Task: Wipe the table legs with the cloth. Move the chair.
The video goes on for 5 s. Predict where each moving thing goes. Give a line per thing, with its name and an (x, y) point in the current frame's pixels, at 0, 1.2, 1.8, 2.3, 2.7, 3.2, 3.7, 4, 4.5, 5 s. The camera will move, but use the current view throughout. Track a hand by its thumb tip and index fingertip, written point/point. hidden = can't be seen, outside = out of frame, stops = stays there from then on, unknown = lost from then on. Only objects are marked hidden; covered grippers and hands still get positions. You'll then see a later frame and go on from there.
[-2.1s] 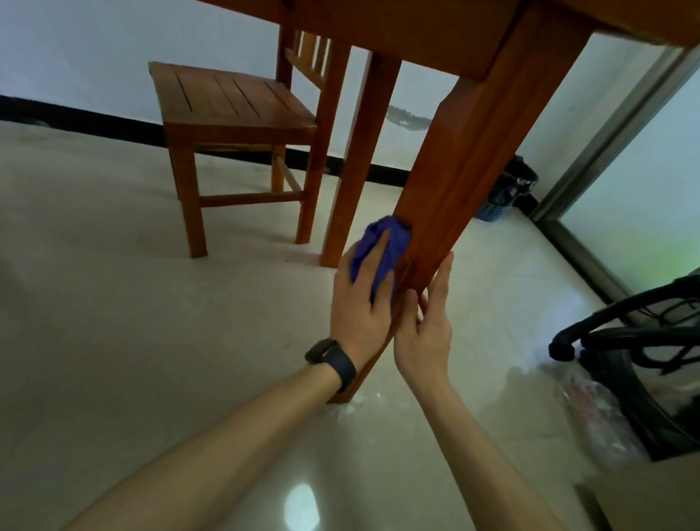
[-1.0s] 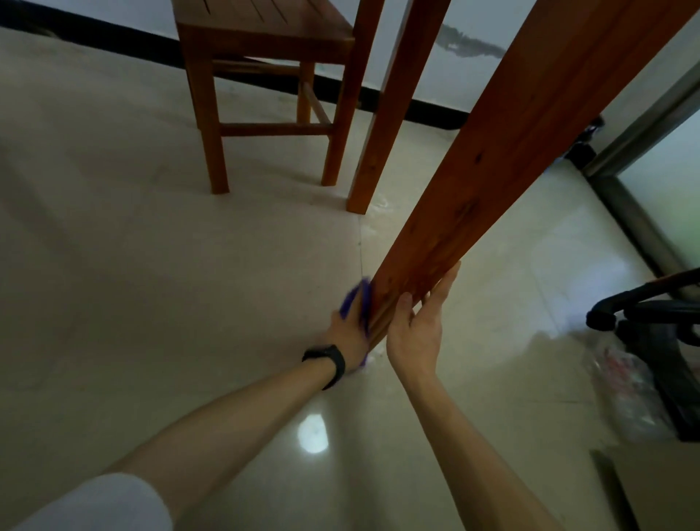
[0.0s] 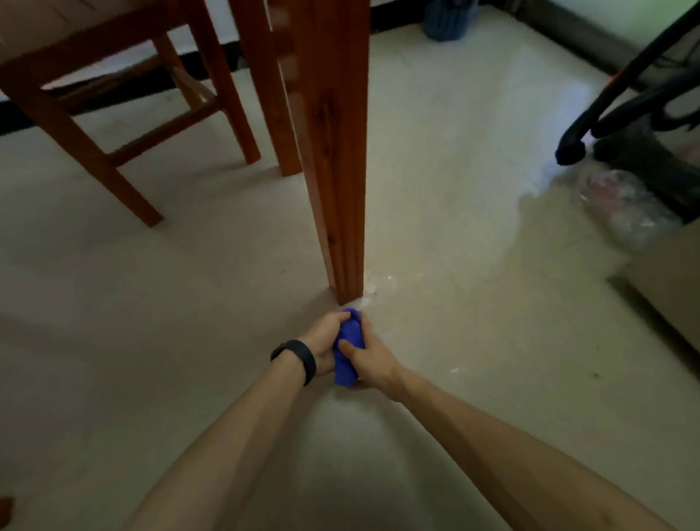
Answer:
blue-purple cloth: (349, 346) (345, 224) outside hidden hidden hidden hidden hidden hidden hidden
left hand: (353, 316)/(364, 327) (287, 146)/(305, 132) outside unknown
right hand: (341, 343)/(347, 314) (332, 243)/(337, 215) outside unknown

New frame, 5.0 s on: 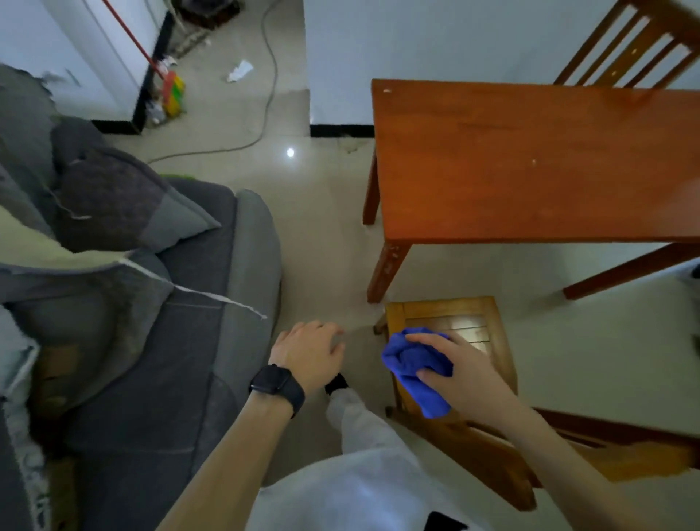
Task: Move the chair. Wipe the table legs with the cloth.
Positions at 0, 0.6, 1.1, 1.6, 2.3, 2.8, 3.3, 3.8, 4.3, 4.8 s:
blue-purple cloth: (416, 365) (371, 181) (389, 108) (421, 84) (342, 92) (307, 130) (320, 210) (391, 266) (370, 250) (355, 256)
left hand: (342, 339)/(343, 326) (330, 172)/(333, 173) (381, 106)/(402, 101) (419, 78)/(432, 81) (351, 105)/(353, 107) (311, 135)/(311, 142) (352, 201)/(370, 216) (385, 238)/(402, 254) (368, 224)/(387, 236) (381, 224)/(399, 237)
right hand: (420, 369)/(407, 335) (371, 189)/(370, 168) (384, 109)/(397, 96) (416, 84)/(441, 85) (354, 80)/(354, 108) (312, 144)/(316, 151) (321, 218)/(323, 223) (391, 257)/(397, 256) (370, 258)/(374, 263) (360, 270)/(359, 262)

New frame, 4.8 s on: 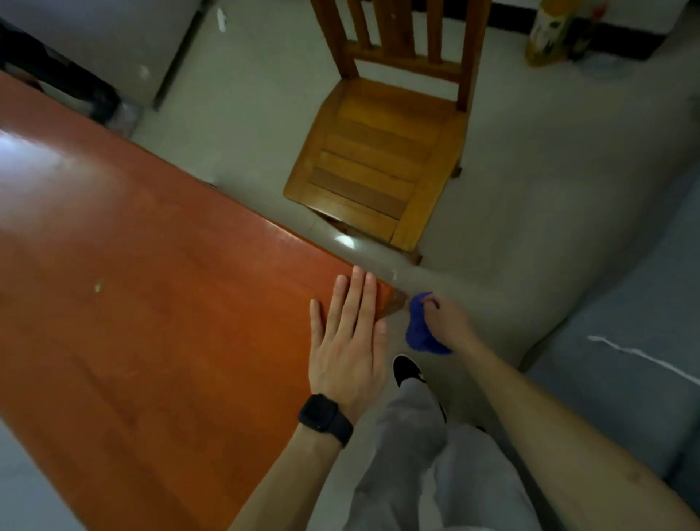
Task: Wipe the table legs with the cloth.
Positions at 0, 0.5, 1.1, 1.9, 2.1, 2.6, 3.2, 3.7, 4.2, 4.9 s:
blue-purple cloth: (422, 326) (354, 267) (383, 282) (403, 302) (400, 288) (397, 292) (402, 288) (438, 291) (385, 285) (387, 285)
left hand: (380, 319)/(365, 277) (394, 324)/(370, 284) (391, 313)/(359, 320) (381, 291)/(352, 314) (379, 293)/(354, 315) (381, 287)/(363, 311) (385, 287)/(366, 314) (390, 286)/(371, 314) (394, 297)/(379, 299) (392, 300)/(370, 298)
right hand: (429, 301)/(421, 313) (372, 293)/(354, 278) (398, 286)/(379, 265) (404, 292)/(396, 290) (405, 285)/(393, 276) (404, 298)/(393, 288) (402, 289)/(392, 281) (442, 289)/(443, 287) (396, 295)/(382, 280) (398, 300)/(383, 283)

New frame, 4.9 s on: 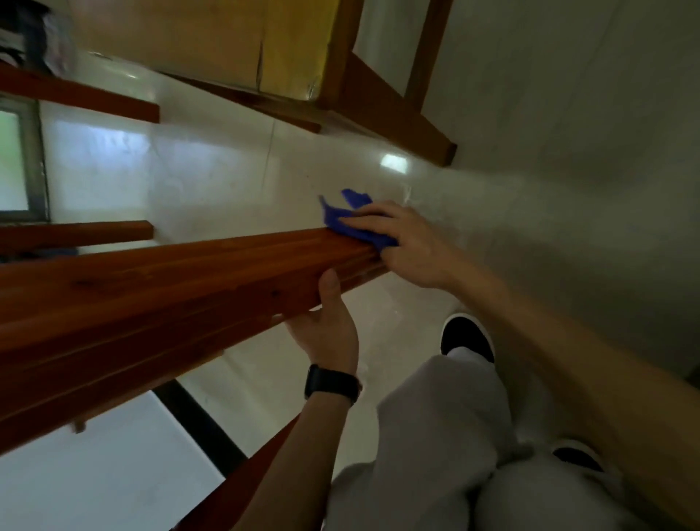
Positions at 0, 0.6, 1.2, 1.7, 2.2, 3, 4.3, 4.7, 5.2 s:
blue-purple cloth: (355, 220) (367, 217) (414, 236) (431, 264) (371, 289) (341, 270) (279, 296) (379, 271) (363, 287)
left hand: (340, 262)/(277, 265) (328, 274)/(271, 259) (342, 284)/(278, 289) (342, 283)/(279, 268) (285, 319)/(224, 282) (31, 442)/outside (114, 396)/(61, 328) (118, 345)/(50, 299) (118, 378)/(54, 318)
right hand: (384, 251)/(348, 218) (392, 246)/(355, 219) (426, 247)/(399, 225) (431, 262)/(417, 255) (364, 293)/(379, 255) (354, 284)/(335, 276) (277, 323)/(262, 295) (374, 280)/(382, 254) (350, 289)/(359, 264)

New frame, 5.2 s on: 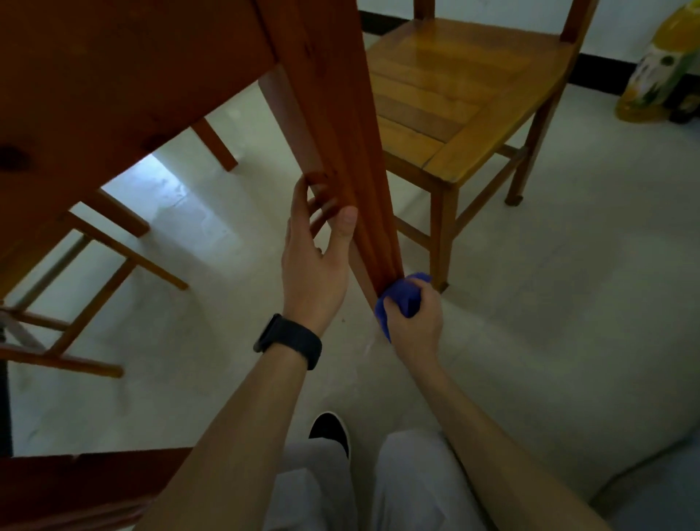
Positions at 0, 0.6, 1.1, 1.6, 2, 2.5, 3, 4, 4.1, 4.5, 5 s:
blue-purple cloth: (400, 300) (390, 305) (260, 178) (349, 306) (354, 286) (353, 303) (356, 308) (416, 363) (412, 351) (384, 340) (387, 319)
left hand: (350, 205)/(305, 172) (384, 267)/(346, 248) (285, 175)/(221, 142) (352, 293)/(352, 290) (361, 281)/(348, 264) (358, 296)/(349, 287) (367, 307)/(359, 294) (356, 331)/(332, 307) (366, 314)/(331, 275) (381, 285)/(349, 256) (379, 281)/(334, 238)
right hand: (390, 298)/(408, 282) (392, 274)/(392, 275) (377, 163)/(387, 135) (371, 232)/(369, 215) (380, 243)/(375, 229) (370, 262)/(374, 243) (370, 265)/(375, 243) (419, 363)/(423, 355) (414, 349)/(422, 339) (387, 340)/(393, 326) (385, 316)/(398, 301)

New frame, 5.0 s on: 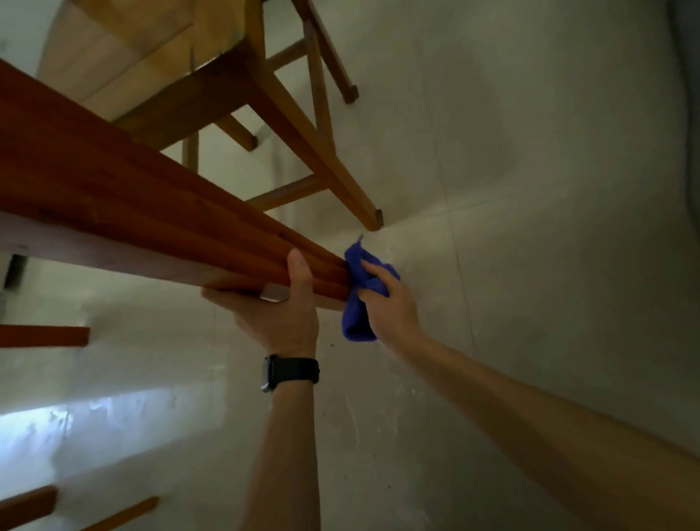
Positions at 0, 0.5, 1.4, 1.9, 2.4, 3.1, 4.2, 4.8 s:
blue-purple cloth: (365, 291) (351, 287) (299, 276) (175, 256) (241, 190) (245, 356) outside hidden
left hand: (304, 254)/(210, 272) (290, 271)/(208, 270) (188, 296)/(227, 271) (72, 281)/(113, 248) (62, 288)/(140, 244) (232, 367)/(219, 365) outside unknown
right hand: (361, 291)/(356, 263) (355, 285)/(349, 262) (295, 316)/(284, 251) (207, 310)/(107, 248) (231, 193)/(182, 148) (307, 278)/(268, 227) outside unknown

